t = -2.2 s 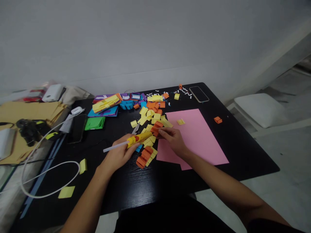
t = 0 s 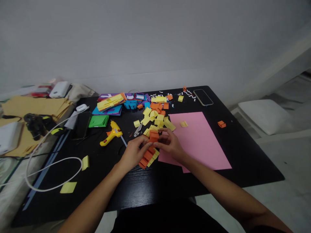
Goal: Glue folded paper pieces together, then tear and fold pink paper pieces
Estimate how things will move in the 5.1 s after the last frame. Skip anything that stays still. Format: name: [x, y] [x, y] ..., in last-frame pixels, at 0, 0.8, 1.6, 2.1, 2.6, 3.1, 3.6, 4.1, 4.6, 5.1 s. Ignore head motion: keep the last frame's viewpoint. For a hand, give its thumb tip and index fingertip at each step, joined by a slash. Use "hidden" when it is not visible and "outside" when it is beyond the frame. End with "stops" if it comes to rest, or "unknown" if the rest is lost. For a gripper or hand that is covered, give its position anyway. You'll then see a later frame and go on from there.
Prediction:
orange folded paper piece: [154, 136] [156, 141] [154, 141] [136, 118] [131, 108] stops
orange and yellow folded paper piece: [149, 157] [149, 157] [149, 157] [149, 157] [149, 157] [149, 157] [150, 157] [150, 158] [150, 157] [128, 111]
left hand: [152, 143]/[149, 147] [152, 143]/[150, 144] [152, 144]/[151, 143] [132, 120]/[132, 119] [125, 110]/[127, 109] [140, 133]/[133, 139] [148, 163]/[146, 158] [149, 161]/[145, 160] [149, 159]/[149, 155] [131, 109]/[129, 110]
right hand: [154, 143]/[159, 131] [153, 145]/[154, 141] [153, 144]/[156, 143] [154, 141]/[156, 135] [155, 141]/[156, 140] [154, 165]/[149, 150] [154, 164]/[147, 153] [153, 166]/[147, 151] [152, 165]/[150, 157] [157, 142]/[156, 141]

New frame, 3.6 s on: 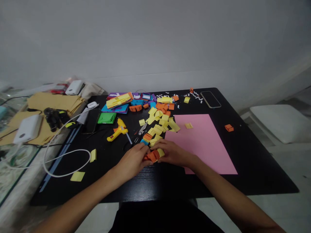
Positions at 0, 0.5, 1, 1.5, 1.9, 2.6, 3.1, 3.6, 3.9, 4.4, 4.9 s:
orange and yellow folded paper piece: [154, 155] [153, 156] [153, 155] [134, 110] [139, 111] stops
blue, yellow and orange folded paper piece: [146, 140] [146, 140] [146, 140] [146, 140] [146, 140] [140, 134] [137, 112] stops
left hand: [151, 161]/[149, 156] [152, 159]/[148, 158] [153, 157]/[152, 154] [137, 108]/[135, 109] [138, 109]/[137, 106] [141, 136]/[142, 129] [133, 114]/[134, 112] [134, 112]/[133, 113] [141, 120]/[135, 131] [148, 146]/[141, 155] [147, 144]/[139, 154]
right hand: [157, 162]/[150, 151] [156, 164]/[151, 150] [155, 163]/[153, 155] [160, 141]/[160, 141] [163, 139]/[161, 140] [164, 139]/[162, 139] [164, 139]/[162, 139] [163, 140]/[162, 140] [162, 138]/[163, 142] [169, 102]/[167, 100] [173, 101]/[172, 98]

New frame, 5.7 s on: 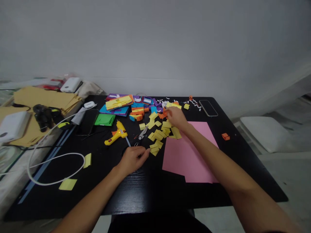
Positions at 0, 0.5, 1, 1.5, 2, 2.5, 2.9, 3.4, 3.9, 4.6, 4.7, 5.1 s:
blue and pink folded paper piece: [154, 109] [156, 109] [167, 100] [140, 118] stops
pink paper sheet: [185, 150] [185, 150] [185, 150] [185, 150] [185, 150] [185, 150] [185, 150] [187, 155] [183, 162] [169, 172] stops
left hand: [149, 150]/[141, 160] [149, 150]/[140, 160] [149, 150]/[140, 160] [149, 150]/[140, 160] [149, 149]/[140, 159] [148, 148]/[139, 159] [144, 145]/[142, 152] [148, 148]/[145, 153] [148, 149]/[147, 153] [154, 153]/[150, 159] [154, 154]/[151, 159] [152, 152]/[148, 160]
right hand: [167, 113]/[163, 112] [153, 110]/[155, 110] [168, 101]/[171, 96] [139, 119]/[136, 117] [140, 117]/[138, 118] [141, 118]/[142, 115] [176, 131]/[181, 132] [185, 161]/[184, 144] [190, 152]/[191, 155] [175, 156]/[176, 160] [175, 157]/[176, 161] [172, 154]/[172, 155]

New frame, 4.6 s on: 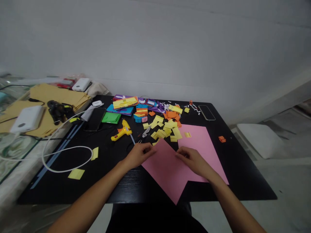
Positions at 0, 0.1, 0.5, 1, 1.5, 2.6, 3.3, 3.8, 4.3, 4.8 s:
pink paper sheet: [170, 169] [170, 169] [170, 169] [169, 170] [169, 171] [165, 186] [159, 190] [158, 181] stops
left hand: [156, 149]/[153, 155] [157, 150]/[153, 155] [155, 149]/[150, 156] [155, 150]/[151, 156] [155, 150]/[152, 156] [156, 158]/[155, 162] [141, 161]/[141, 165] [156, 179]/[159, 164] [146, 177]/[145, 160] [146, 176]/[144, 161]
right hand: [176, 153]/[176, 157] [176, 154]/[177, 158] [173, 151]/[173, 153] [175, 151]/[176, 157] [174, 151]/[176, 157] [161, 159]/[161, 161] [182, 166]/[183, 171] [161, 181]/[155, 169] [162, 180]/[155, 170] [169, 173]/[164, 162]

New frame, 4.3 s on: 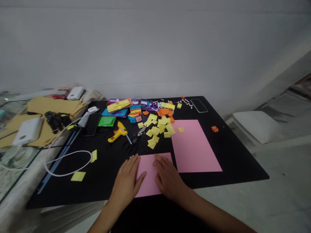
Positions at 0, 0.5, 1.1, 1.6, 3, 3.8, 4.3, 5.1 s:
left hand: [144, 172]/[142, 157] [144, 172]/[141, 158] [144, 173]/[142, 158] [144, 172]/[142, 157] [155, 159]/[157, 157] [135, 168]/[135, 157] [134, 169]/[132, 157] [133, 195]/[147, 172]
right hand: [159, 174]/[152, 165] [166, 166]/[160, 157] [149, 157]/[148, 158] [161, 152]/[162, 156] [159, 159]/[159, 161] [161, 171]/[159, 165] [170, 200]/[163, 181] [169, 173]/[171, 171]

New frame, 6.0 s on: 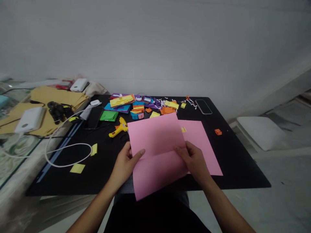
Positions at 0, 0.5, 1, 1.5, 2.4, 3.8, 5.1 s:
pink paper sheet: [158, 153] [159, 155] [159, 151] [161, 161] [153, 173] [151, 179] [155, 179]
left hand: [144, 149]/[140, 144] [142, 157]/[139, 152] [144, 160]/[140, 151] [140, 158]/[142, 159] [138, 152]/[137, 155] [133, 169]/[137, 162] [151, 162]/[152, 162]
right hand: [176, 146]/[177, 147] [176, 158]/[177, 148] [179, 152]/[181, 145] [181, 151]/[181, 150] [171, 153]/[169, 156] [169, 163]/[162, 158] [171, 154]/[173, 158]

